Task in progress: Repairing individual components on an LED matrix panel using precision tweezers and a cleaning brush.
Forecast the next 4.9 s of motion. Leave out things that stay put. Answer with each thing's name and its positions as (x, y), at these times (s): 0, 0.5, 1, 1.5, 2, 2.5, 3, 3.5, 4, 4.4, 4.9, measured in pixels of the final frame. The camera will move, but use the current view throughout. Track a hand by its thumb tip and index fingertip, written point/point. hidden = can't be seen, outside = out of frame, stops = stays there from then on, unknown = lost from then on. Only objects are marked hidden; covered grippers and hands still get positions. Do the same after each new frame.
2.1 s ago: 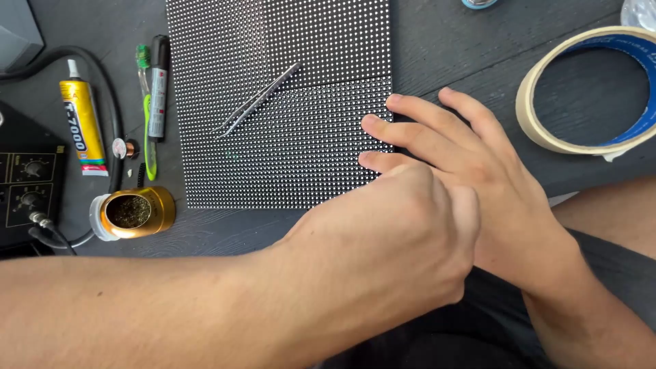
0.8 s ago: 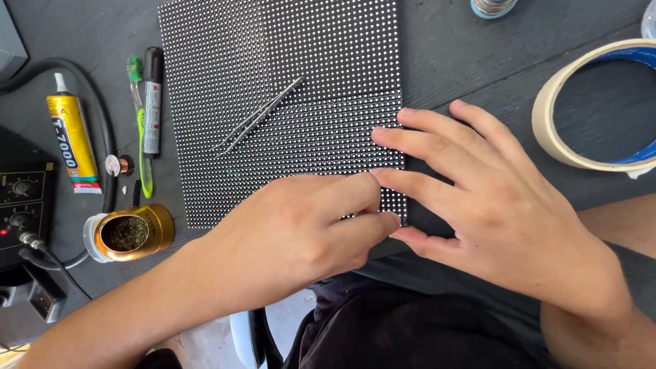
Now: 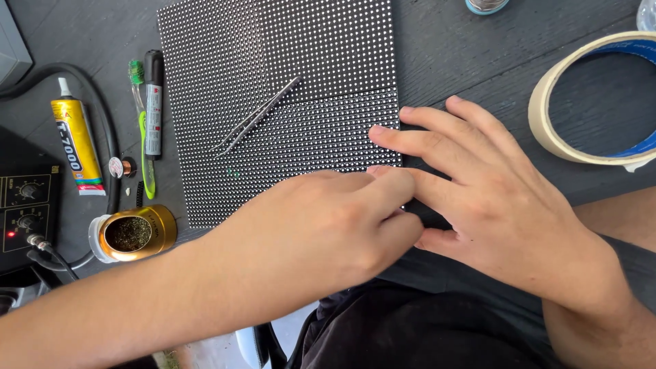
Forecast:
left hand: (382, 218)/(368, 236) (415, 207)/(405, 215) (449, 215)/(431, 235) (438, 207)/(442, 175) (394, 215)/(394, 222) (390, 222)/(390, 224) (387, 222)/(367, 232) (416, 223)/(409, 247) (455, 234)/(442, 237) (457, 228)/(438, 234) (428, 228)/(418, 244)
right hand: (395, 217)/(380, 171) (415, 197)/(388, 169) (423, 202)/(390, 172) (419, 209)/(395, 152) (409, 218)/(402, 171) (401, 216)/(393, 169) (402, 217)/(390, 174) (417, 195)/(389, 177) (422, 215)/(386, 194) (420, 259)/(383, 163) (413, 251)/(385, 166)

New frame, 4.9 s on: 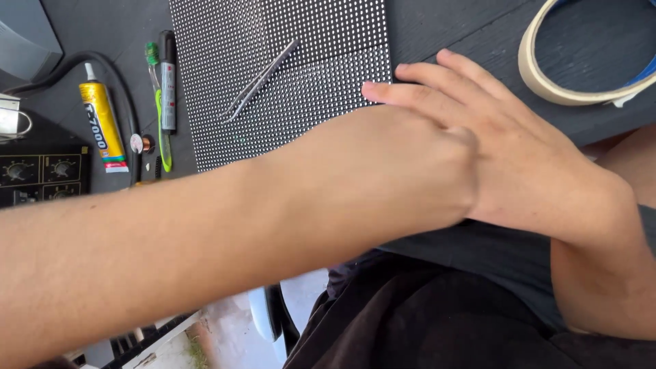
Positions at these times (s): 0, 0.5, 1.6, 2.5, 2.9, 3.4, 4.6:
left hand: (420, 170)/(411, 187) (380, 158)/(373, 156) (432, 160)/(426, 190) (381, 156)/(404, 179) (393, 170)/(382, 179) (398, 173)/(385, 178) (444, 179)/(431, 198)
right hand: (402, 187)/(370, 98) (398, 198)/(402, 129) (411, 180)/(379, 92) (411, 226)/(390, 89) (416, 212)/(411, 126) (417, 213)/(409, 129) (417, 180)/(388, 103)

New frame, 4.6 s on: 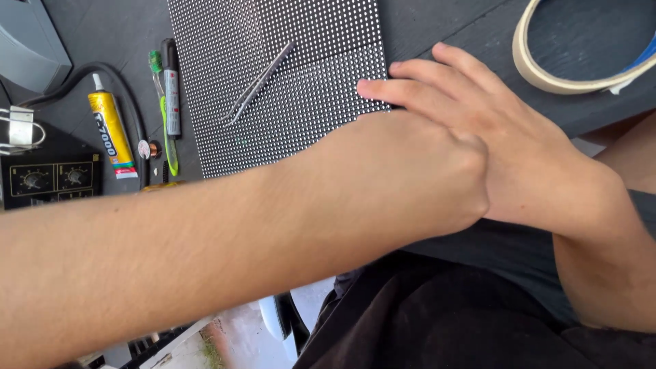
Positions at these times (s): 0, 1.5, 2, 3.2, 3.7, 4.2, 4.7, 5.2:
silver curved tweezers: (260, 82) (260, 82) (260, 82) (260, 82) (260, 82) (244, 64) (298, 168) (323, 183)
black curved tweezers: hidden hidden hidden (215, 36) (225, 32) (248, 38) stops
left hand: (428, 170)/(417, 190) (365, 163)/(382, 167) (428, 139)/(438, 138) (167, 50)/(175, 40) (220, 33)/(216, 24) (223, 51)/(222, 52) (299, 136)/(290, 118) (334, 137)/(320, 125)
right hand: (397, 172)/(364, 97) (392, 219)/(384, 101) (389, 194)/(361, 102) (360, 228)/(331, 182) unknown

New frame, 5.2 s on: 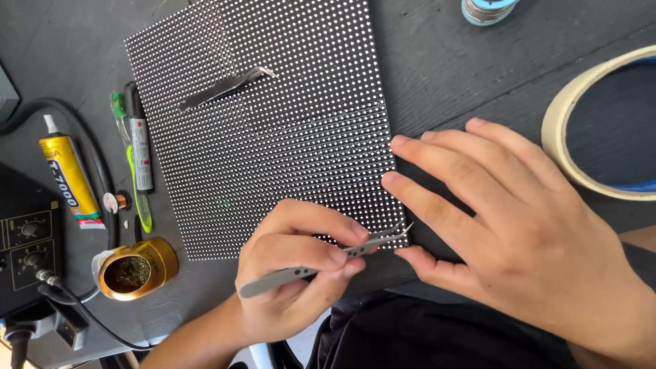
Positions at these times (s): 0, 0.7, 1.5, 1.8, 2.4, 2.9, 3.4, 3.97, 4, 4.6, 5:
silver curved tweezers: (326, 260) (339, 278) (368, 288) (387, 273) (390, 269) (392, 269) (392, 270) (375, 285) (377, 287) (387, 288) (390, 286)
left hand: (350, 260)/(335, 258) (383, 268)/(379, 269) (420, 274)/(404, 285) (420, 281)/(405, 285) (416, 279)/(398, 285) (413, 280)/(395, 286) (409, 286)/(392, 289) (409, 272)/(397, 284) (405, 275)/(398, 284) (405, 280)/(404, 284) (403, 276)/(404, 279)
right hand: (399, 235)/(394, 176) (418, 262)/(411, 169) (423, 250)/(423, 166) (421, 247)/(421, 166) (417, 245)/(417, 167) (422, 229)/(415, 163) (420, 225)/(413, 164) (424, 226)/(413, 165) (425, 225)/(414, 165) (428, 222)/(416, 168) (425, 228)/(415, 170)

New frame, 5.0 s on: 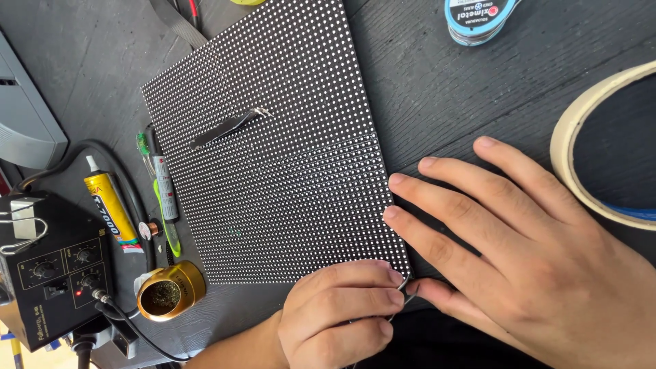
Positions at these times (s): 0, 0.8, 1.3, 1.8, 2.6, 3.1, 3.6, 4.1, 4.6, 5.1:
left hand: (378, 329)/(383, 328) (381, 331)/(385, 330) (386, 331)/(387, 329) (393, 327)/(390, 330) (395, 328)/(391, 330) (396, 325)/(395, 314) (394, 323)/(394, 307) (395, 324)/(393, 320) (396, 325)/(394, 304) (395, 329)/(389, 328)
right hand: (409, 269)/(390, 210) (406, 276)/(390, 209) (397, 284)/(389, 207) (396, 282)/(390, 207) (397, 285)/(389, 208) (400, 284)/(390, 209) (396, 282)/(389, 208) stops

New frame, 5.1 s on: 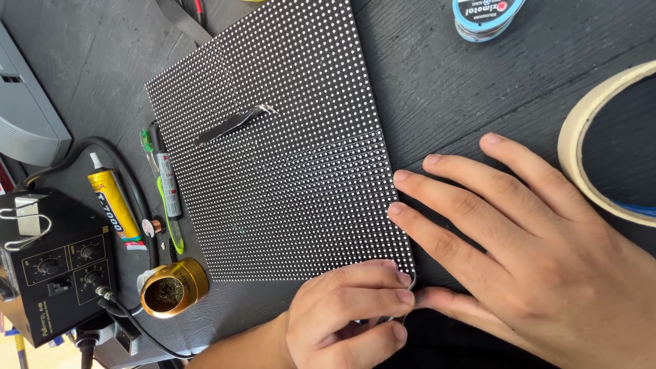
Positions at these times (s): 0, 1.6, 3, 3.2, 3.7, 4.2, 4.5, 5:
left hand: (403, 327)/(398, 326) (403, 326)/(402, 322) (398, 332)/(396, 333) stops
right hand: (402, 280)/(396, 205) (401, 278)/(398, 205) (399, 293)/(390, 211) (399, 290)/(390, 210) (401, 290)/(392, 211) (400, 296)/(390, 210) (399, 294)/(390, 211) (394, 294)/(385, 209)

